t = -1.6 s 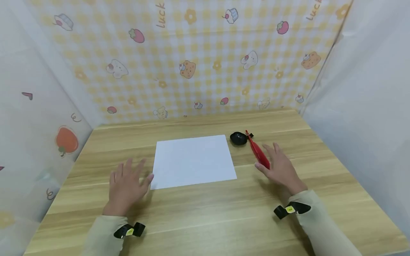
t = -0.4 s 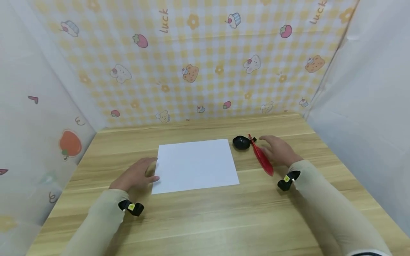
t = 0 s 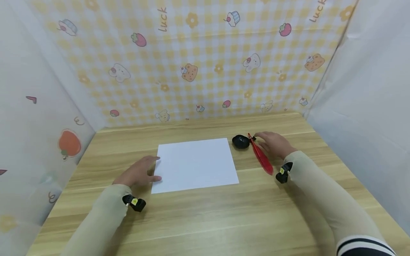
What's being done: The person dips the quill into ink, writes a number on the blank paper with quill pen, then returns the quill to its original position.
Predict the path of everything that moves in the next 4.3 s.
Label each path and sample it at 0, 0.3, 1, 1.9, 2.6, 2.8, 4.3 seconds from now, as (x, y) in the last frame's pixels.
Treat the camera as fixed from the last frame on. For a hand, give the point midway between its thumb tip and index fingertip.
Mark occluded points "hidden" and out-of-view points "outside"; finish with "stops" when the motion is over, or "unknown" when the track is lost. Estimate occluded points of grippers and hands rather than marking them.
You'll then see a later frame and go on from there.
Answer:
red feather quill pen: (260, 155) (260, 155) (260, 155) (261, 156) (263, 156) (262, 156) (260, 144)

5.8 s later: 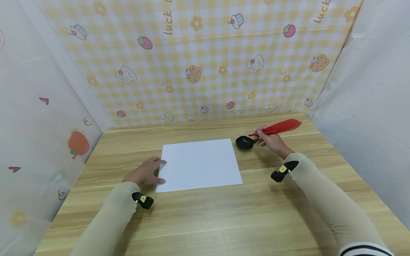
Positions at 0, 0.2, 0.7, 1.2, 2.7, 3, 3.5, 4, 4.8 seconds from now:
red feather quill pen: (277, 129) (276, 129) (271, 127) (265, 124) (252, 123) (252, 123) (253, 120) (245, 122) (228, 127)
right hand: (255, 132) (254, 132) (249, 135) (249, 135) (245, 137) (246, 138) (241, 134) (230, 136) (212, 139)

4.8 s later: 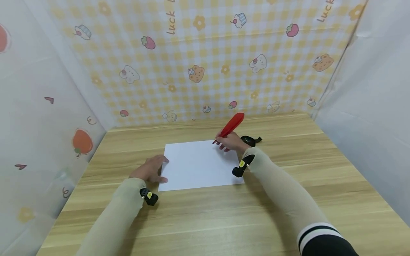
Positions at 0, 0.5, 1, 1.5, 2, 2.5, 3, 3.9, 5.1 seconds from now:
red feather quill pen: (230, 127) (221, 132) (215, 131) (213, 129) (211, 130) stops
right hand: (214, 139) (205, 142) (200, 141) (198, 139) (197, 140) (197, 140) (196, 142) stops

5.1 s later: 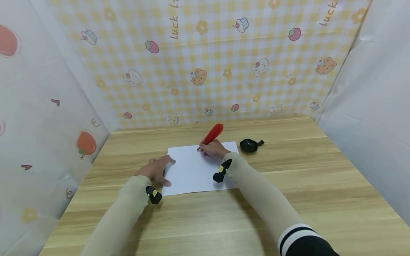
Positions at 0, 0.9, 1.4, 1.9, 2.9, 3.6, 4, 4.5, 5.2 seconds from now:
red feather quill pen: (212, 135) (212, 136) (212, 137) (213, 139) (212, 143) (212, 147) (212, 150) (213, 153) (215, 157)
right hand: (198, 147) (197, 148) (197, 149) (197, 152) (197, 158) (197, 162) (197, 167) (198, 171) (201, 178)

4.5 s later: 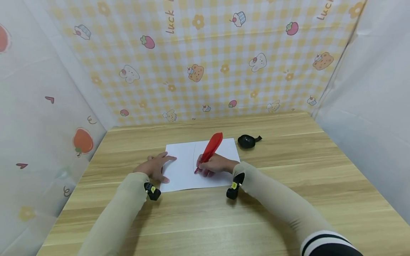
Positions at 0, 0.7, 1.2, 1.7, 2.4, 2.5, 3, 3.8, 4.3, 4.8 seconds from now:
red feather quill pen: (211, 149) (213, 154) (216, 156) (217, 155) (218, 152) (218, 152) (220, 148) (220, 145) stops
right hand: (196, 168) (199, 175) (202, 178) (206, 177) (208, 175) (208, 174) (209, 170) (209, 166) (208, 162) (207, 160)

